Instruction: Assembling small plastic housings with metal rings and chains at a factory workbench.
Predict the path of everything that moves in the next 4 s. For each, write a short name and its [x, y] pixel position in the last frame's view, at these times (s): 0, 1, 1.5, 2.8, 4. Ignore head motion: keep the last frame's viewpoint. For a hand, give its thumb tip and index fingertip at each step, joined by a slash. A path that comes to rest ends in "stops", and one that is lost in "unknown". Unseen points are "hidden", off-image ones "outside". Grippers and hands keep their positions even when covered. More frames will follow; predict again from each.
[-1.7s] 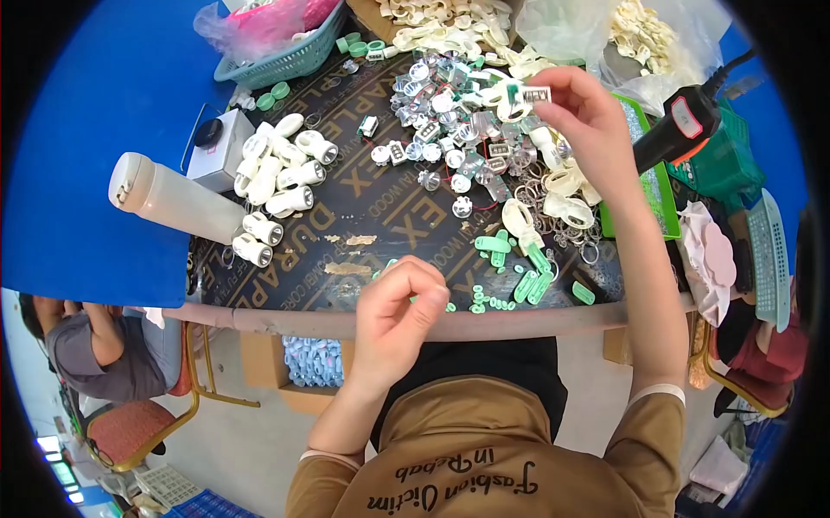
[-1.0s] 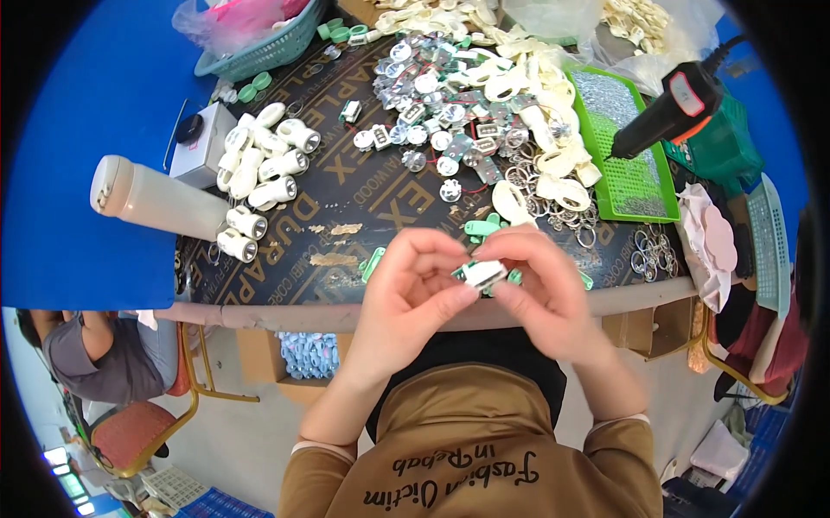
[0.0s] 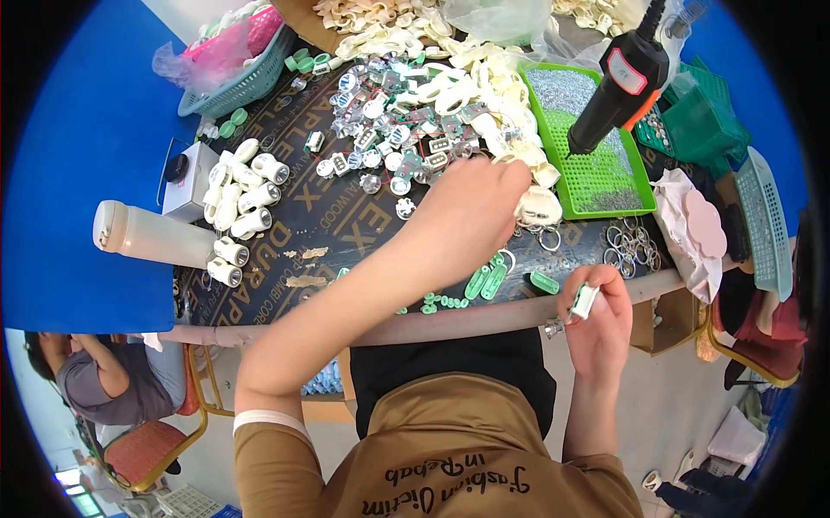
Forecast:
white battery module with wired LED reflector: [584, 302] [425, 349] [378, 321] [382, 326] [376, 330]
cream plastic housing half: [537, 205] [403, 340] [392, 332] [386, 337] [380, 344]
left hand: [504, 218]/[512, 194] [417, 347]/[424, 293] [411, 347]/[388, 294] [419, 357]/[386, 297] [420, 364]/[388, 300]
right hand: [597, 300]/[590, 285] [449, 352]/[443, 326] [418, 323]/[412, 303] [415, 329]/[418, 305] [413, 332]/[421, 309]

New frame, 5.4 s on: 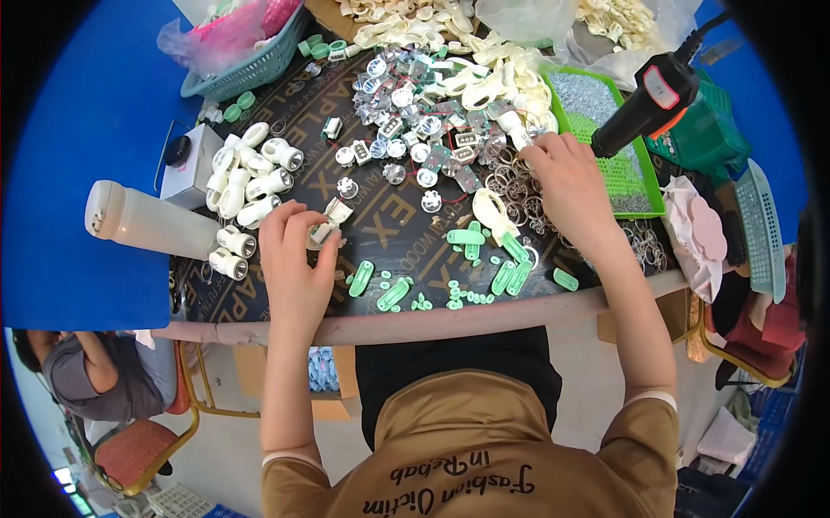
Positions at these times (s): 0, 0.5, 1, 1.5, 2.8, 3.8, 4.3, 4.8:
cream plastic housing half: hidden [546, 206] [474, 303] [454, 331] [427, 306] [428, 330] [423, 321] [429, 346]
white battery module with wired LED reflector: hidden hidden hidden hidden [482, 277] [436, 318] [423, 321] [429, 341]
left hand: [330, 237]/[317, 224] [420, 296]/[421, 288] [450, 329]/[440, 306] [451, 339]/[459, 308] [434, 335]/[403, 268] [454, 356]/[419, 302] [445, 343]/[412, 279] [433, 353]/[416, 323]
right hand: [555, 177]/[531, 152] [591, 204]/[574, 172] [492, 345]/[484, 333] [466, 342]/[468, 320] [495, 292]/[481, 226] [455, 330]/[458, 307] [445, 356]/[433, 312] [444, 348]/[440, 315]

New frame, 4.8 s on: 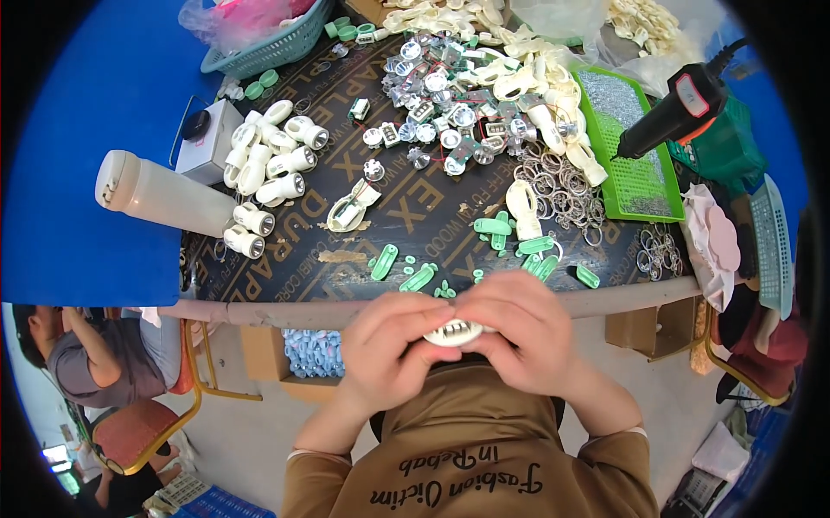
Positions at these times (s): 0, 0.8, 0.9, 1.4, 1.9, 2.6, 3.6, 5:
cream plastic housing half: [453, 334] [382, 216] [371, 222] stops
white battery module with wired LED reflector: [454, 329] [375, 237] [366, 227] stops
cream plastic housing half: [524, 207] [553, 203] [551, 223] [454, 298] [445, 296] [465, 309] [465, 316] [317, 265]
white battery module with wired LED reflector: hidden hidden hidden hidden [470, 144] [515, 267] [480, 306] [312, 271]
left hand: [456, 342]/[442, 310] [377, 247]/[382, 234] [416, 268]/[421, 251] [456, 318]/[448, 265] [439, 310]/[434, 255] [429, 311]/[459, 244] [479, 343]/[451, 294] [323, 284]/[302, 276]
right hand: [467, 337]/[468, 303] [554, 198]/[536, 183] [550, 220]/[528, 200] [492, 231]/[489, 215] [480, 152]/[472, 133] [512, 276]/[509, 253] [491, 323]/[498, 297] [559, 152]/[560, 139]

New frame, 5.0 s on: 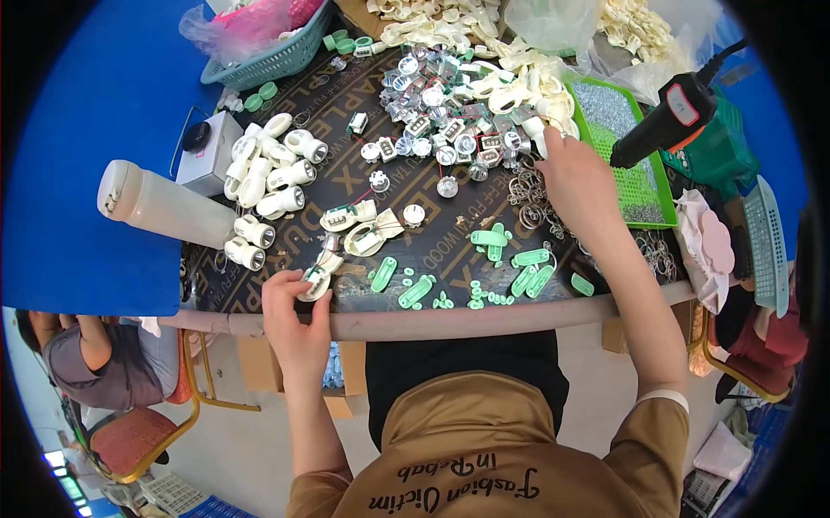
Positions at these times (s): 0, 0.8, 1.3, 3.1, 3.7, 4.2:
cream plastic housing half: hidden [561, 180] [537, 222] [471, 277] [504, 316] [482, 308]
white battery module with wired LED reflector: hidden hidden hidden [557, 260] [529, 292] [502, 305]
left hand: [325, 294]/[304, 287] [472, 304]/[473, 293] [499, 307]/[517, 289] [456, 256]/[479, 230] [493, 322]/[503, 267] [486, 333]/[475, 279]
right hand: [557, 163]/[558, 150] [567, 186]/[576, 163] [555, 234]/[560, 210] [579, 251]/[532, 240] [528, 305]/[513, 281] [508, 323]/[521, 299]

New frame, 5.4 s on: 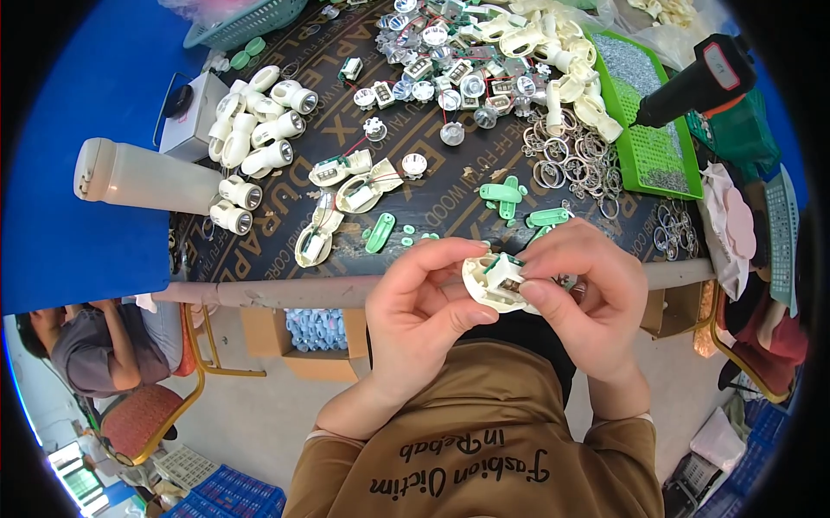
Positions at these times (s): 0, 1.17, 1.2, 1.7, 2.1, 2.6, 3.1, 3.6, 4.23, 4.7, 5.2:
cream plastic housing half: [490, 289] [434, 349] [426, 349] [330, 261] [330, 251] stops
white battery module with wired LED reflector: [504, 275] [435, 341] [428, 342] [328, 267] [325, 257] stops
white battery module with wired LED reflector: hidden hidden hidden hidden [432, 36] [535, 60] [533, 251] [576, 301] [610, 285] [611, 308] [564, 280]
cream plastic housing half: hidden hidden hidden hidden hidden hidden hidden hidden [575, 109] [591, 248] [507, 284]
left hand: [496, 319]/[475, 248] [446, 344]/[436, 323] [440, 348]/[429, 324] [332, 283]/[317, 266] [333, 262]/[308, 243] [324, 246]/[309, 228] [532, 256]/[526, 185] [559, 306]/[566, 256] [559, 107]/[535, 92] [559, 261]/[592, 223] [514, 310]/[526, 235]
right hand: [526, 287]/[530, 272] [466, 345]/[459, 330] [457, 348]/[449, 330] [524, 89]/[508, 82] [433, 40]/[439, 28] outside [631, 176]/[602, 180] [553, 318]/[568, 280] [596, 301]/[605, 261] [599, 335]/[595, 275] [592, 270]/[542, 249]

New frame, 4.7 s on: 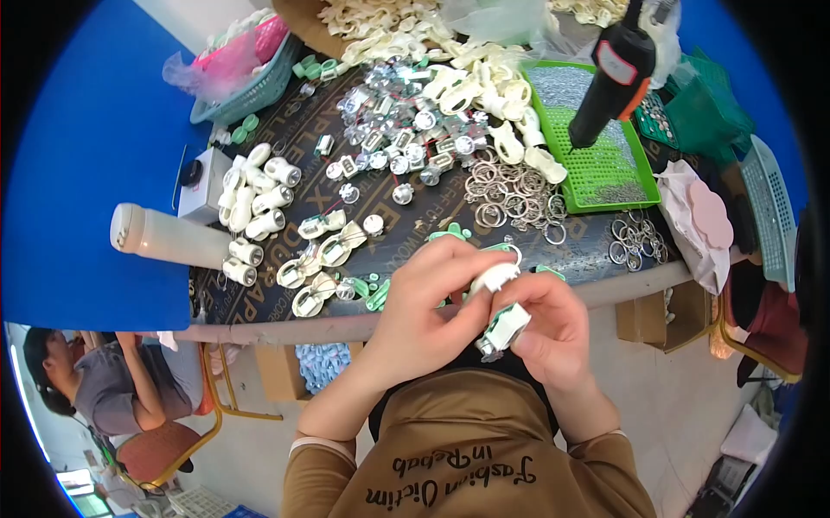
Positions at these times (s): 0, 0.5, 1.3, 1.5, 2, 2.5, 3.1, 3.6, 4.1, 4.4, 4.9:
white battery module with wired LED reflector: [507, 325] [465, 306] [405, 321] [410, 325] [404, 327] [409, 337] [392, 282] [382, 246] stops
cream plastic housing half: [494, 277] [425, 314] [408, 337] [402, 339] [402, 337] [409, 343] [375, 247] [387, 241] stops
cream plastic housing half: [545, 164] [545, 164] [545, 164] [545, 164] [545, 164] [545, 164] [545, 164] [546, 165] [451, 294] [440, 306] [399, 311]
left hand: [481, 292]/[506, 254] [451, 336]/[444, 274] [438, 360]/[411, 295] [438, 362]/[411, 296] [435, 352]/[414, 298] [425, 349]/[417, 318] [356, 310]/[346, 291] [354, 303]/[356, 291] [423, 313]/[415, 270] [431, 331]/[419, 275] [390, 321]/[387, 269]
right hand: [518, 351]/[507, 299] [502, 295]/[463, 283] [432, 331]/[428, 302] [433, 335]/[431, 310] [428, 340]/[420, 313] [431, 349]/[426, 326] [403, 256]/[396, 247] [558, 186]/[560, 164] [473, 305]/[476, 287] [456, 324]/[459, 317] [473, 249]/[467, 238]

